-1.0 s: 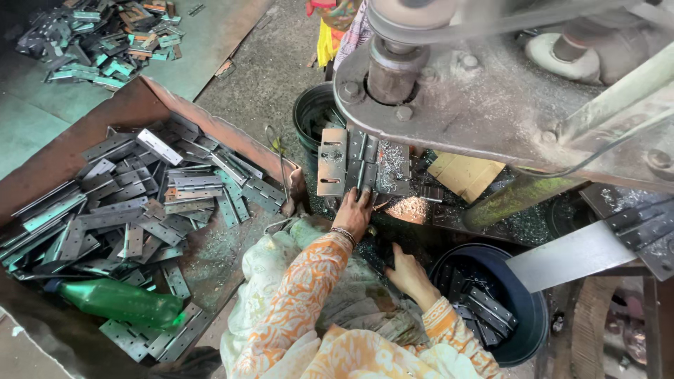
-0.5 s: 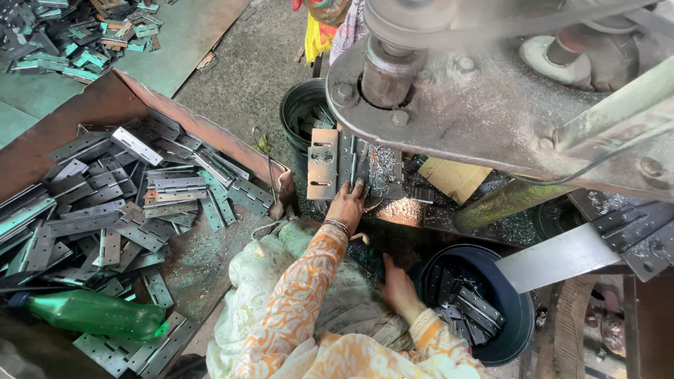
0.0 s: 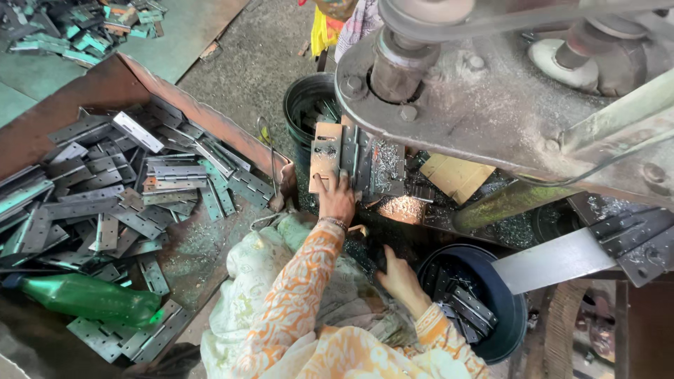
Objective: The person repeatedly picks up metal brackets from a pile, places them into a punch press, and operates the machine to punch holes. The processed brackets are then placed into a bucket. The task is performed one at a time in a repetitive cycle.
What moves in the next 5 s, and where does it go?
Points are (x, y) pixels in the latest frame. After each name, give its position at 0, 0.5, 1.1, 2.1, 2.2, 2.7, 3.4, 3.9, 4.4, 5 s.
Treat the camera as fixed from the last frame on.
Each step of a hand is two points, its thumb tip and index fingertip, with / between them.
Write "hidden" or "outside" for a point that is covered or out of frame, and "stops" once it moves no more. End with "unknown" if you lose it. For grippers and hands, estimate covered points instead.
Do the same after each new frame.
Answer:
steel hinge bracket: (357, 160) (357, 162) (359, 153) (357, 159) (357, 173) (357, 190) (365, 189) (359, 180) (358, 183) (361, 175)
left hand: (352, 194)/(346, 192) (355, 185)/(350, 175) (356, 176)/(352, 166) (352, 187)/(347, 175) (350, 204)/(347, 188) (348, 216)/(350, 203) (347, 208)/(344, 178) (360, 211)/(352, 197) (355, 203)/(349, 202) (359, 198)/(353, 193)
right hand: (380, 276)/(388, 247) (378, 276)/(388, 248) (375, 276)/(384, 250) (378, 274)/(388, 247) (379, 272)/(388, 244) (374, 256)/(386, 235) (381, 215)/(378, 203) (382, 272)/(391, 238) (382, 277)/(390, 244) (377, 282)/(387, 255)

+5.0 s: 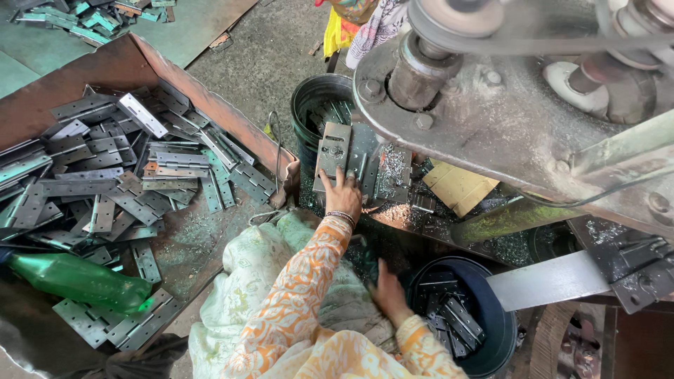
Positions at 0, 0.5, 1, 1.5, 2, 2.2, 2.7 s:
steel hinge bracket: (363, 174) (361, 166) (364, 161) (363, 163) (369, 153) (366, 150) (366, 147)
left hand: (359, 197)/(353, 191) (361, 189)/(352, 180) (359, 188)/(352, 181) (355, 192)/(351, 176) (360, 177)/(357, 165) (357, 186)/(354, 173) (357, 171)/(351, 160)

